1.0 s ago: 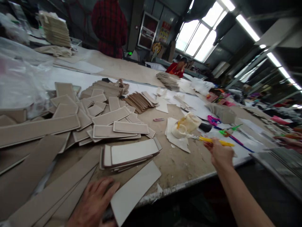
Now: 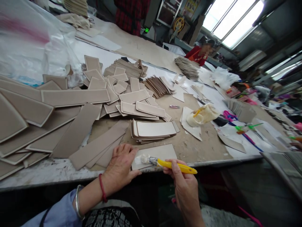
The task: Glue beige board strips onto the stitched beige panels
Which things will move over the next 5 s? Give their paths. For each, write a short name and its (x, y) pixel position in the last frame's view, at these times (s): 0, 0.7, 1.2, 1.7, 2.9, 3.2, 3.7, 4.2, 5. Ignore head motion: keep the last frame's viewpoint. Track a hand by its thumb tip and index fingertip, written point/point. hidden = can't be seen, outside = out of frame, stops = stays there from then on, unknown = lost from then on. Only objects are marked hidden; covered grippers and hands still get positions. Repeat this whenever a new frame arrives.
yellow-handled glue brush: (169, 165) (194, 170) (176, 168) (199, 180) (155, 160) (171, 150) (167, 169) (165, 184) (177, 168)
stitched beige panel: (153, 157) (151, 157) (151, 159) (152, 159) (154, 159) (154, 159) (154, 159) (154, 159) (151, 164)
beige board strip: (99, 144) (99, 144) (99, 144) (99, 144) (102, 141) (102, 141) (122, 160) (147, 183) (151, 163)
left hand: (137, 170)/(138, 152) (137, 170)/(139, 152) (133, 172)/(137, 154) (134, 176)/(136, 149) (94, 155)/(95, 144) (93, 151)/(95, 135) unknown
right hand: (173, 164)/(169, 161) (192, 170)/(191, 164) (176, 166)/(174, 163) (194, 178)/(194, 168) (149, 160)/(147, 159) (167, 147)/(163, 144) unknown

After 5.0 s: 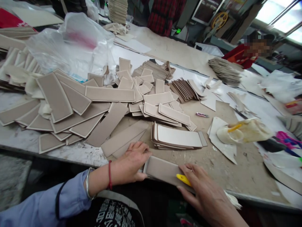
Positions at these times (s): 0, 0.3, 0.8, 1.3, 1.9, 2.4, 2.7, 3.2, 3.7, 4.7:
yellow-handled glue brush: (201, 188) (196, 184) (194, 182) (195, 185) (195, 185) (195, 185) (196, 185) (197, 186) (197, 186) (199, 216)
stitched beige panel: (168, 173) (165, 171) (165, 170) (164, 170) (163, 170) (163, 170) (162, 169) (161, 169) (161, 168) (169, 172)
beige board strip: (168, 172) (166, 170) (165, 169) (165, 170) (164, 170) (164, 169) (164, 169) (163, 169) (162, 169) (172, 173)
left hand: (145, 175)/(153, 157) (144, 174)/(153, 156) (146, 175)/(152, 156) (147, 172)/(148, 164) (147, 173)/(148, 165) (146, 172)/(147, 168) (146, 171)/(150, 165) (145, 170)/(153, 163) (145, 170)/(153, 164) (145, 168)/(157, 169)
right hand: (183, 184)/(179, 168) (179, 180)/(174, 167) (178, 180)/(174, 166) (178, 182)/(174, 168) (177, 182)/(173, 168) (176, 182)/(173, 168) (177, 182)/(173, 169) (177, 182)/(174, 168) (176, 183)/(173, 168) (185, 193)/(182, 180)

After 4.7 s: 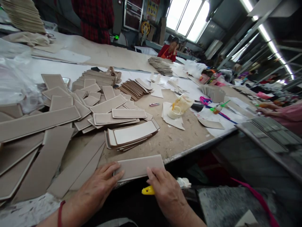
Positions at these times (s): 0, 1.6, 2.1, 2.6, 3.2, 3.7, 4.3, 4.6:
yellow-handled glue brush: (165, 187) (168, 189) (173, 184) (180, 177) (162, 183) (157, 183) (153, 195) (152, 189)
stitched beige panel: (139, 168) (139, 171) (138, 179) (137, 190) (124, 194) (120, 199) (116, 217) (116, 213)
beige board strip: (139, 168) (139, 171) (138, 179) (137, 190) (124, 194) (120, 199) (116, 217) (116, 213)
right hand: (152, 177)/(148, 168) (161, 164)/(161, 167) unknown

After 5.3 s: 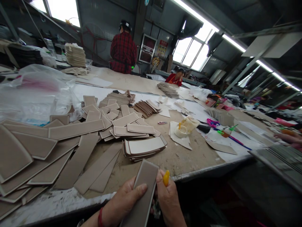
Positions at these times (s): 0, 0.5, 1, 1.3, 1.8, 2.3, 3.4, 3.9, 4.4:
yellow-handled glue brush: (164, 184) (160, 185) (159, 187) (162, 184) (169, 178) (169, 158) (192, 160) (185, 176) (164, 174)
stitched beige panel: (141, 195) (137, 199) (139, 202) (141, 204) (153, 178) (150, 152) (127, 117) stops
beige board strip: (141, 195) (137, 199) (139, 202) (141, 204) (153, 178) (150, 152) (127, 117) stops
stitched beige panel: (146, 145) (146, 145) (146, 145) (146, 145) (146, 145) (146, 145) (150, 143) (146, 174) (145, 172)
left hand: (149, 186)/(151, 184) (146, 182)/(149, 181) (147, 187)/(149, 190) (148, 191)/(151, 185) (139, 181)/(140, 183) (137, 148)/(135, 157) (138, 152)/(138, 138) (127, 194)/(131, 174) (128, 193)/(127, 173)
right hand: (158, 171)/(154, 183) (157, 171)/(153, 184) (148, 173)/(147, 180) (154, 166)/(154, 172) (169, 156)/(171, 165) (172, 139)/(169, 149) (207, 147)/(190, 152) (196, 164)/(183, 167) (160, 169)/(162, 169)

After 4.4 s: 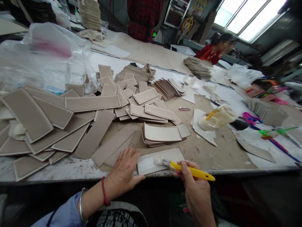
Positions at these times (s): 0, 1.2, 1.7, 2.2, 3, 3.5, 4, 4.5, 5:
yellow-handled glue brush: (184, 169) (176, 169) (189, 171) (201, 173) (184, 213) (195, 180) (179, 166) (178, 164) (178, 164)
stitched beige panel: (160, 161) (158, 163) (159, 165) (159, 165) (159, 165) (157, 162) (155, 162) stops
beige board strip: (113, 144) (113, 144) (116, 141) (117, 141) (151, 209) (162, 170) (155, 162) stops
left hand: (140, 176)/(141, 156) (140, 176)/(141, 158) (110, 157)/(110, 144) (107, 154)/(107, 139) (126, 223)/(150, 199) (136, 172)/(139, 152) stops

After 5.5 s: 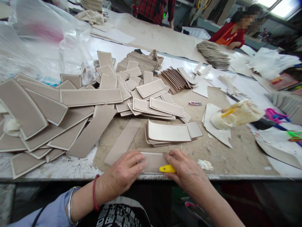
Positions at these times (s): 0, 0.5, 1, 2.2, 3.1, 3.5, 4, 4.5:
yellow-handled glue brush: (185, 168) (202, 180) (200, 180) (196, 179) (198, 192) (200, 184) (212, 196) (220, 223)
stitched beige panel: (154, 163) (163, 163) (162, 163) (162, 163) (169, 162) (166, 164) (164, 167) (158, 195)
beige board strip: (154, 163) (163, 163) (163, 163) (163, 163) (170, 162) (167, 164) (164, 169) (159, 200)
left hand: (140, 168)/(148, 164) (142, 169)/(149, 163) (142, 169)/(149, 162) (146, 170)/(151, 165) (166, 176)/(171, 164) (154, 170)/(163, 164) (148, 171)/(151, 151) (155, 212)/(157, 200)
right hand: (169, 172)/(164, 157) (183, 172)/(184, 158) (185, 170)/(184, 159) (188, 171)/(182, 160) (186, 181)/(176, 165) (193, 173)/(185, 160) (194, 169)/(195, 175) (203, 187)/(204, 198)

